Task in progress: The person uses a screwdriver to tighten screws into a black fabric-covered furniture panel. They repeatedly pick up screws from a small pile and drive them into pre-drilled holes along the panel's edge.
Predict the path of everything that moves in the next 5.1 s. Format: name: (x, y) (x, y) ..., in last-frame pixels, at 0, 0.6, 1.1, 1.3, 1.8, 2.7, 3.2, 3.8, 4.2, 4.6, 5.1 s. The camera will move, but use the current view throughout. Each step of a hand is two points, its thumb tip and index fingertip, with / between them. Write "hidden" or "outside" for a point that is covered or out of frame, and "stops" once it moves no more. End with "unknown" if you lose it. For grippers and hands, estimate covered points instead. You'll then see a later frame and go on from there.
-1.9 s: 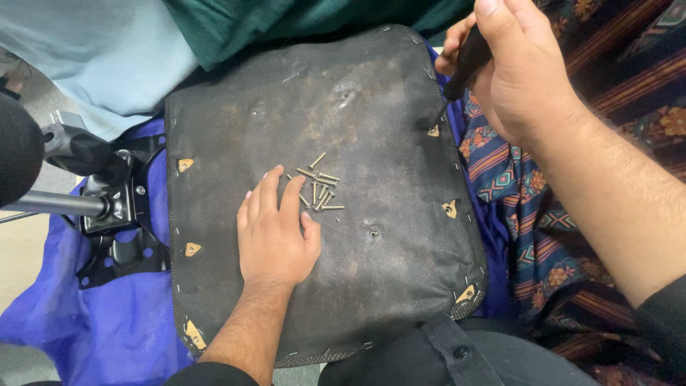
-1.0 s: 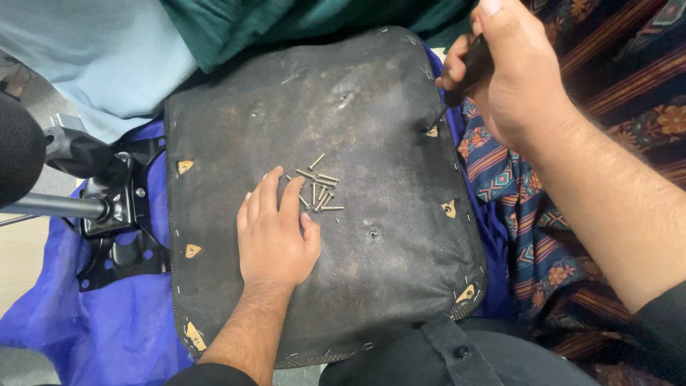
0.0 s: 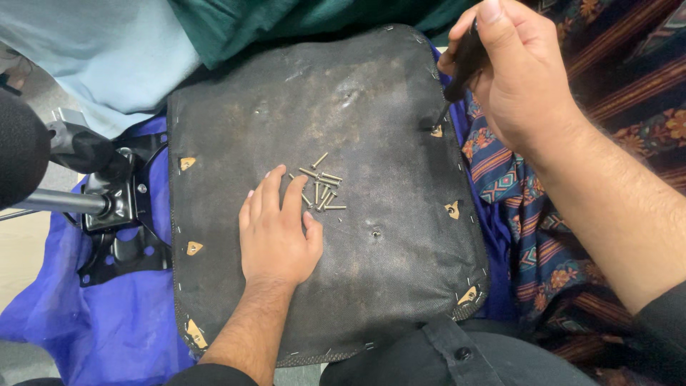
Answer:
black-handled screwdriver: (460, 73) (466, 77) (475, 79) (472, 71) (458, 75) (468, 68) (468, 93) (480, 96) (471, 101) (464, 100) (457, 103)
right hand: (490, 5)/(464, 36) (513, 1)/(477, 45) outside/(495, 12) (499, 4)/(488, 16) (477, 15)/(455, 35) (507, 2)/(474, 11) (459, 49)/(464, 55) (474, 47)/(478, 76) (464, 47)/(471, 88) (450, 55)/(461, 90) (440, 63)/(454, 95)

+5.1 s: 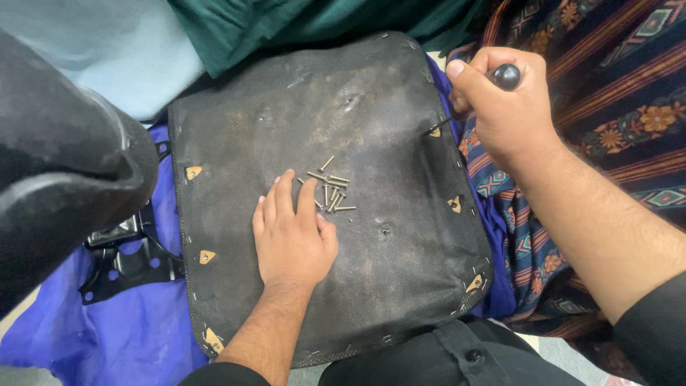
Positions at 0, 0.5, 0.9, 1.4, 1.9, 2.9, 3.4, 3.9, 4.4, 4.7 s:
black-handled screwdriver: (467, 104) (462, 108) (460, 102) (466, 84) (480, 80) (461, 70) (482, 83) (478, 76) stops
right hand: (451, 67)/(464, 96) (442, 74)/(455, 101) (443, 66)/(456, 92) (498, 36)/(475, 49) (490, 21)/(487, 40) (470, 16)/(462, 22) (474, 22)/(473, 45) (512, 10)/(483, 28) (475, 25)/(483, 32) (505, 19)/(483, 41)

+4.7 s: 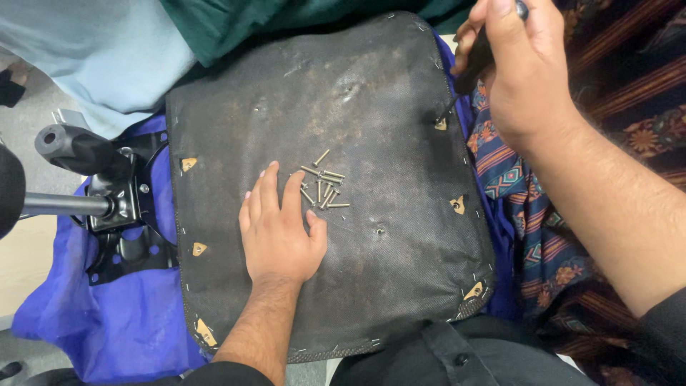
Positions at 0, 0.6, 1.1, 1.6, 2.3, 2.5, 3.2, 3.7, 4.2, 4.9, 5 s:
black-handled screwdriver: (476, 65) (474, 67) (479, 72) (474, 71) (466, 70) (468, 68) (468, 70) (456, 74) (467, 72) (473, 58) (471, 59)
right hand: (499, 4)/(478, 28) outside/(473, 33) (492, 6)/(483, 31) outside/(481, 10) (464, 8)/(455, 20) (470, 8)/(461, 22) (498, 5)/(464, 28) (451, 37)/(447, 40) (463, 19)/(472, 28) (459, 31)/(465, 24) (483, 45)/(470, 31)

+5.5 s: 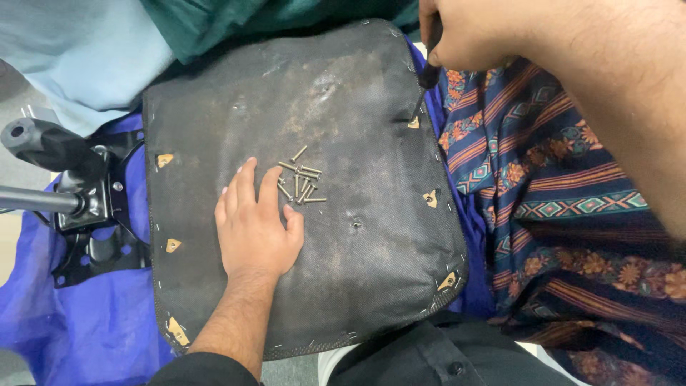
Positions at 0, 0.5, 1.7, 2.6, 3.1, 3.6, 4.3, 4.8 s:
black-handled screwdriver: (432, 64) (431, 61) (428, 80) (436, 80) (443, 87) (439, 81) (418, 67) (427, 64)
left hand: (287, 210)/(272, 167) (288, 208)/(272, 165) (300, 213)/(271, 162) (308, 203)/(268, 164) (303, 199)/(269, 161) stops
right hand: (443, 55)/(433, 36) (442, 52)/(444, 37) (427, 77)/(414, 57) (432, 54)/(432, 41) (442, 71)/(458, 64) (456, 54)/(453, 49) (400, 4)/(423, 22) (409, 6)/(416, 29)

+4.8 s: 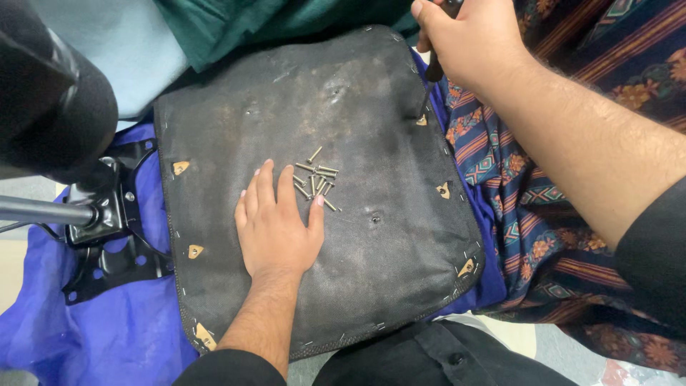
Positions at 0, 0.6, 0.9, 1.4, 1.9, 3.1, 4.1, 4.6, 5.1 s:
black-handled screwdriver: (437, 61) (430, 69) (433, 74) (443, 65) (439, 69) (452, 69) (453, 70) (456, 70) (459, 69)
right hand: (419, 7)/(425, 28) (407, 26)/(422, 31) (412, 53)/(457, 37) (444, 38)/(475, 63) (425, 43)/(418, 37) (461, 17)/(467, 40) (483, 69)/(475, 52) unknown

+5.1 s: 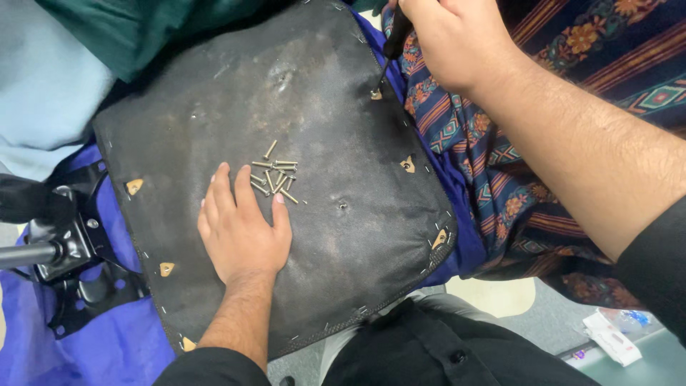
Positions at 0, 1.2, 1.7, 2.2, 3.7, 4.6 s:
black-handled screwdriver: (397, 39) hidden hidden (381, 43) (391, 33) (384, 34)

